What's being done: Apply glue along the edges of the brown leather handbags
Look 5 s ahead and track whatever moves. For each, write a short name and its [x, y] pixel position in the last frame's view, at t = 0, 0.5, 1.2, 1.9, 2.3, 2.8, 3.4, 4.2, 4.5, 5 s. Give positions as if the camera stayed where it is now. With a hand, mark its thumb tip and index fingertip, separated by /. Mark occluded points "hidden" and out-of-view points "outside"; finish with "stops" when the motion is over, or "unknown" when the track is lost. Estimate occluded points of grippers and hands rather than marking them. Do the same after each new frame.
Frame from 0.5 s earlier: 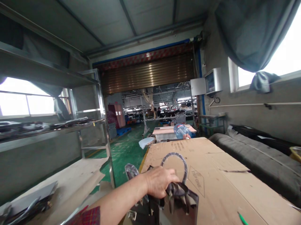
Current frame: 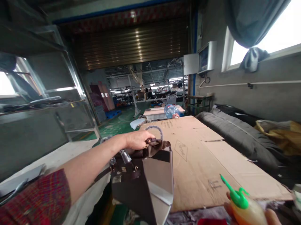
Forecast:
brown leather handbag: [143, 184] [152, 204] [150, 220] [150, 223] outside outside outside outside stops
glue bottle with green nozzle: hidden [235, 206] [207, 185] [208, 188] [209, 196] [209, 195] [211, 213] outside outside outside
left hand: [147, 148]/[150, 149] [165, 173]/[166, 174] [163, 176]/[166, 178] [163, 177]/[166, 179] [163, 177]/[166, 178] [163, 177]/[166, 179] [163, 177]/[167, 179] [165, 178]/[168, 179] stops

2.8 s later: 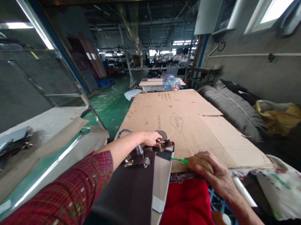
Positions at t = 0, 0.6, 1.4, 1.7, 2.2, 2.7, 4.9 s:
brown leather handbag: [139, 184] [138, 187] [138, 188] [139, 188] [139, 189] [138, 189] [125, 140]
glue bottle with green nozzle: [199, 165] [199, 180] [199, 208] [200, 202] [201, 206] [200, 211] hidden
left hand: [155, 146]/[158, 148] [155, 147]/[159, 148] [157, 147]/[159, 148] [157, 148]/[159, 148] [157, 148]/[159, 149] [156, 147]/[159, 148] [129, 114]/[133, 110]
right hand: [196, 167]/[194, 163] [196, 183]/[194, 177] [196, 209]/[192, 199] [194, 207]/[192, 200] [195, 204]/[192, 204] [195, 205]/[195, 209] unknown

